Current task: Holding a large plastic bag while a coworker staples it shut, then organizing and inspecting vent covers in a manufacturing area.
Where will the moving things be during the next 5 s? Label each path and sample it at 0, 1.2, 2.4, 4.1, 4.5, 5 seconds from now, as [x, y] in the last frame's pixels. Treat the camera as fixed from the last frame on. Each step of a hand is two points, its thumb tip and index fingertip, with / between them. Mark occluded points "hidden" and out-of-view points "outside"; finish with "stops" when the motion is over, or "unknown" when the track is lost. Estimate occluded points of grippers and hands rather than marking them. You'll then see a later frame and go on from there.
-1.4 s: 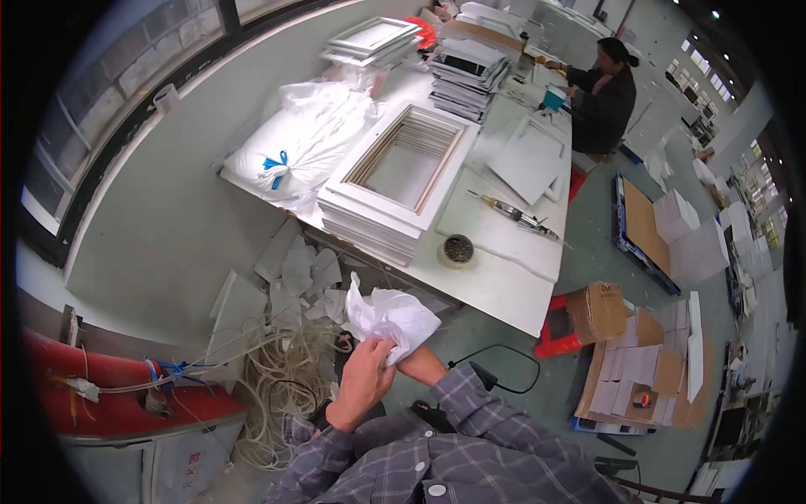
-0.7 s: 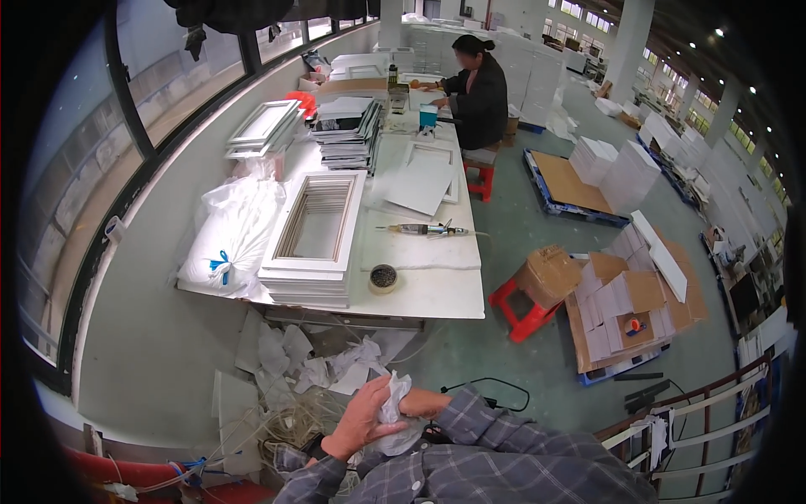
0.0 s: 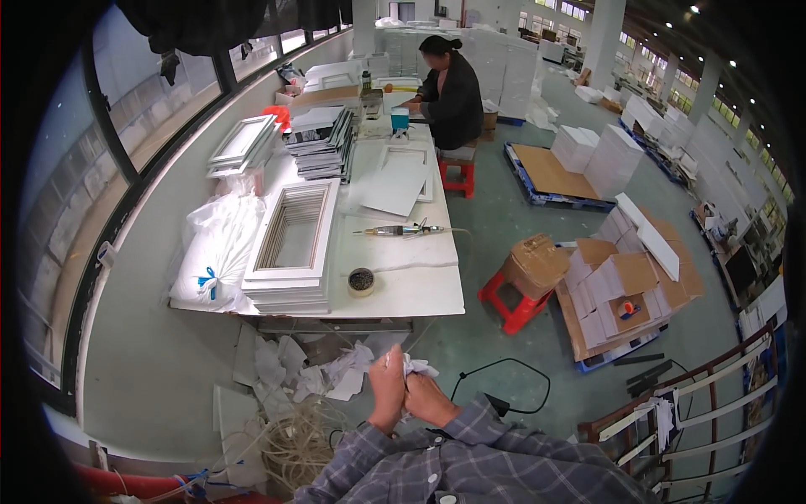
crumpled white tissue: [413, 367] [464, 378] [465, 382] [511, 347] [562, 359] [538, 335]
left hand: [399, 347]/[405, 365] [465, 362]/[468, 364] [469, 360]/[475, 363] [497, 320]/[499, 317] [558, 348]/[552, 325] [564, 296]/[552, 313]
right hand: [396, 383]/[396, 374] [477, 379]/[503, 337] [494, 376]/[521, 332] [563, 338]/[536, 307] [575, 316]/[525, 306] [556, 328]/[524, 317]

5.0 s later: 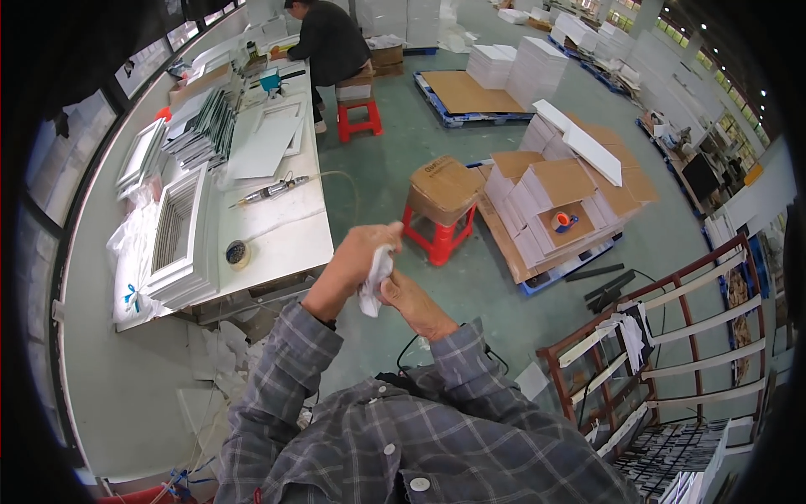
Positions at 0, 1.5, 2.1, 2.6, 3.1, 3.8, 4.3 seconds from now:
crumpled white tissue: [375, 278] [512, 306] [501, 268] [487, 226] [483, 294] [550, 289] [517, 220]
left hand: [399, 227]/[394, 250] [518, 313]/[518, 311] [457, 284]/[461, 297] [476, 225]/[492, 226] [486, 300]/[484, 289] [544, 291]/[556, 271] [525, 221]/[520, 223]
right hand: [399, 268]/[373, 258] [565, 297]/[585, 284] [489, 256]/[526, 230] [507, 294]/[553, 275] [478, 297]/[535, 253] [591, 285]/[539, 245] [599, 293]/[533, 248]

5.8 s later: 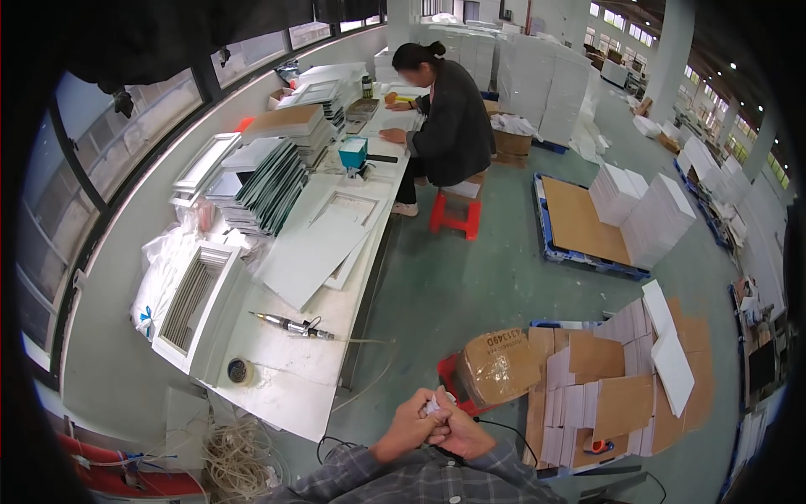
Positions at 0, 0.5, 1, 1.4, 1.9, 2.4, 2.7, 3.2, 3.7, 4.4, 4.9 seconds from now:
crumpled white tissue: [436, 404] [425, 349] [378, 316] [349, 314] [284, 383] hidden hidden hidden hidden hidden hidden
small round container of screws: [241, 370] [241, 370] [241, 370] [241, 370] [241, 370] [238, 377] [230, 380] [289, 322] [354, 285] [317, 416] [362, 281]
left hand: [447, 410]/[439, 402] [421, 343]/[429, 341] [371, 313]/[377, 306] [339, 310]/[347, 305] [266, 375]/[283, 377] [249, 375]/[224, 380] [242, 376]/[220, 378] [299, 335]/[269, 315] [364, 299]/[337, 285] [335, 416]/[301, 423] [381, 295]/[340, 288]
right hand: [444, 387]/[426, 406] [430, 348]/[418, 366] [383, 320]/[378, 320] [369, 313]/[358, 309] [371, 300]/[374, 316] [373, 301]/[365, 303] [419, 294]/[413, 290] [471, 341]/[477, 336] [446, 255]/[442, 261] [457, 300]/[454, 302] [491, 313]/[492, 313]

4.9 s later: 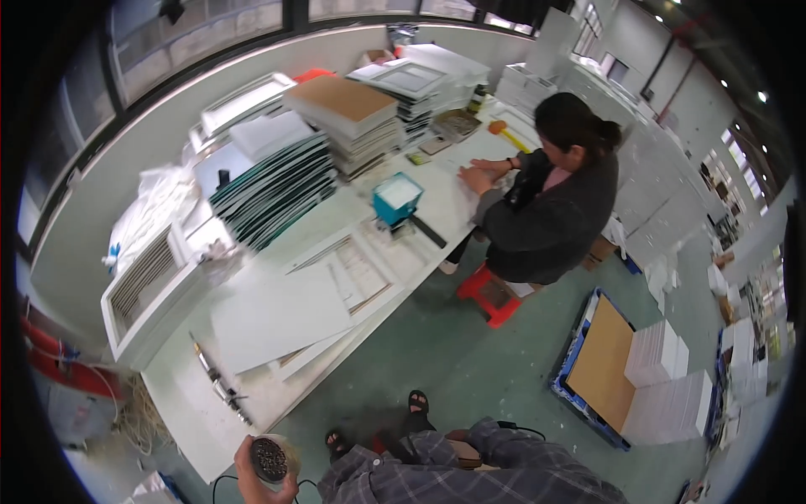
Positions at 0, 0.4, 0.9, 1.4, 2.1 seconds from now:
small round container of screws: [272, 460] [435, 376] [491, 292] [472, 277] [520, 208]
left hand: [290, 477]/[250, 441] [422, 406]/[401, 359] [485, 324]/[465, 275] [479, 298]/[459, 255] [527, 214]/[530, 222]
right hand: [442, 440]/[444, 438] [455, 423]/[453, 423] [500, 305]/[476, 303] [474, 267]/[446, 271] [524, 199]/[498, 196]

